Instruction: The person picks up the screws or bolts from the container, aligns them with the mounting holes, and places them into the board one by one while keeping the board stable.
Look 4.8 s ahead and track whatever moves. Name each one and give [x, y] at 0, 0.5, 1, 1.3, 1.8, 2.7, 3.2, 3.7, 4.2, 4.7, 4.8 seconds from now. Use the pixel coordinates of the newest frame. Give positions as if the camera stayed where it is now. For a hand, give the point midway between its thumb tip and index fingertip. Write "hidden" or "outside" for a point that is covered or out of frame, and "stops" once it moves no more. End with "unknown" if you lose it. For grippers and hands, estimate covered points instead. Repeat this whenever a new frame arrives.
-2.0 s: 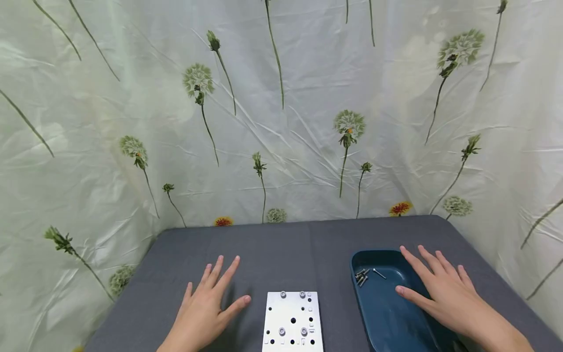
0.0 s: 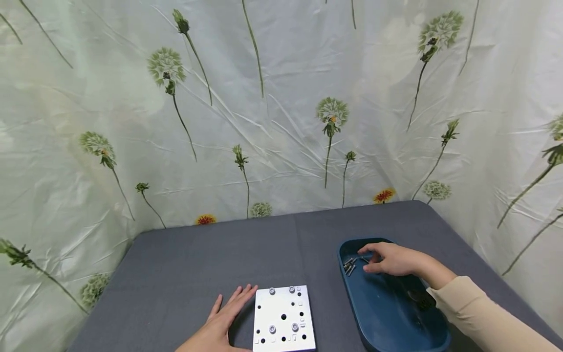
small thin silver screw: [364, 259] [363, 258] [360, 261] [359, 262] [357, 263] [358, 258] [350, 260] [340, 263] [329, 266] [308, 279] [306, 280]
right hand: [361, 263] [362, 262] [359, 267] [359, 268] [358, 269] [362, 264] [362, 257] [349, 256] [325, 266] [305, 280] [303, 281]

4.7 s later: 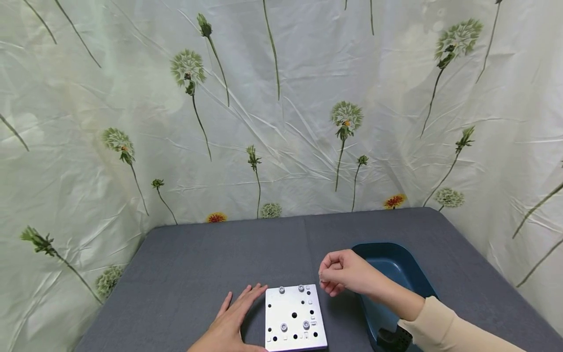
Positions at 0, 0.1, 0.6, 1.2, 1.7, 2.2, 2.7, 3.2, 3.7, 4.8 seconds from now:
small thin silver screw: [320, 280] [317, 281] [308, 287] [303, 299] stops
right hand: [317, 280] [314, 281] [303, 286] [299, 296] [300, 299] [299, 301] [299, 302] [299, 302] [301, 296] [322, 270]

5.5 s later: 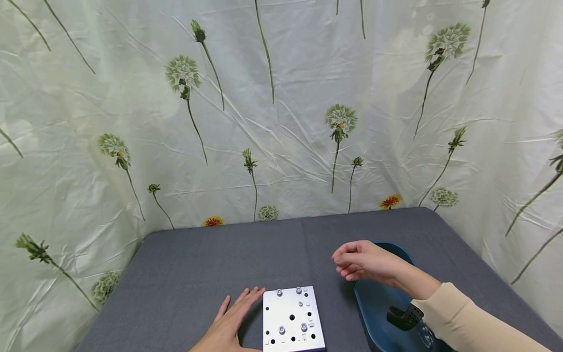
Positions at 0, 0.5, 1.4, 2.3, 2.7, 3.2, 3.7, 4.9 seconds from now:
right hand: [331, 263] [341, 256] [356, 260] [360, 273] [362, 276] [365, 279] [367, 282] [367, 285]

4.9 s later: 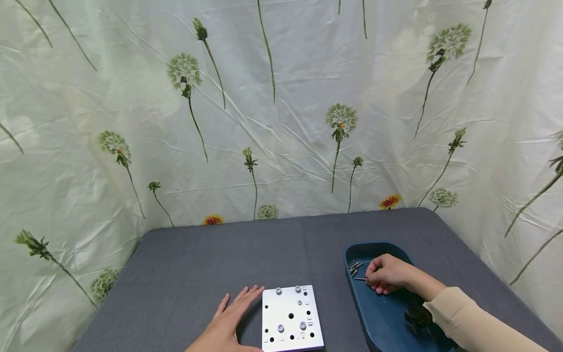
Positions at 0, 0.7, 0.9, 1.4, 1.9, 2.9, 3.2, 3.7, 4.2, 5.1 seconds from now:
slim silver screw: [361, 280] [360, 277] [360, 276] [363, 274] [359, 268] [325, 277] [313, 283] [300, 288] [283, 294] [267, 304]
right hand: [366, 285] [366, 286] [366, 285] [363, 273] [359, 267] [323, 276] [311, 282] [299, 291] [281, 298] [263, 307]

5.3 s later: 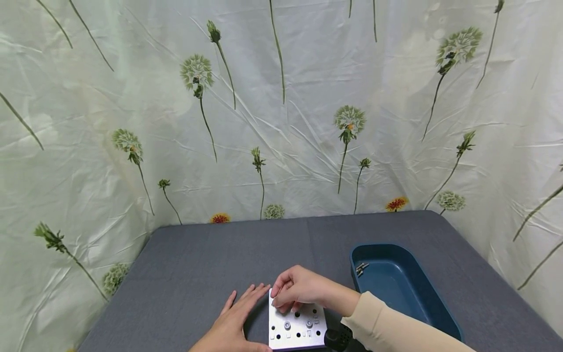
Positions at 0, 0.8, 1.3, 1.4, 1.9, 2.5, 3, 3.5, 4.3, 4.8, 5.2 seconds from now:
right hand: [269, 306] [269, 306] [282, 295] [287, 290] [318, 273] [341, 263] [359, 259] [365, 269] [359, 276] [361, 276] [362, 279]

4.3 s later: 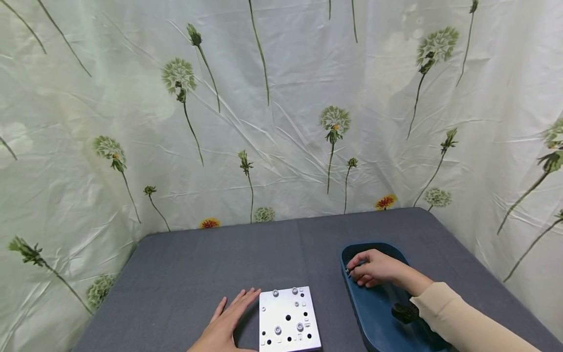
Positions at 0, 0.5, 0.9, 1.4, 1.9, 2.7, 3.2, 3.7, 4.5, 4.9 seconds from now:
silver socket screw: [350, 273] [351, 273] [351, 275] [353, 283] [356, 286] [356, 287] [356, 283] [357, 279] [356, 268] [350, 268]
right hand: [349, 276] [351, 275] [352, 279] [354, 286] [357, 290] [359, 294] [359, 287] [356, 280] [354, 271] [351, 269]

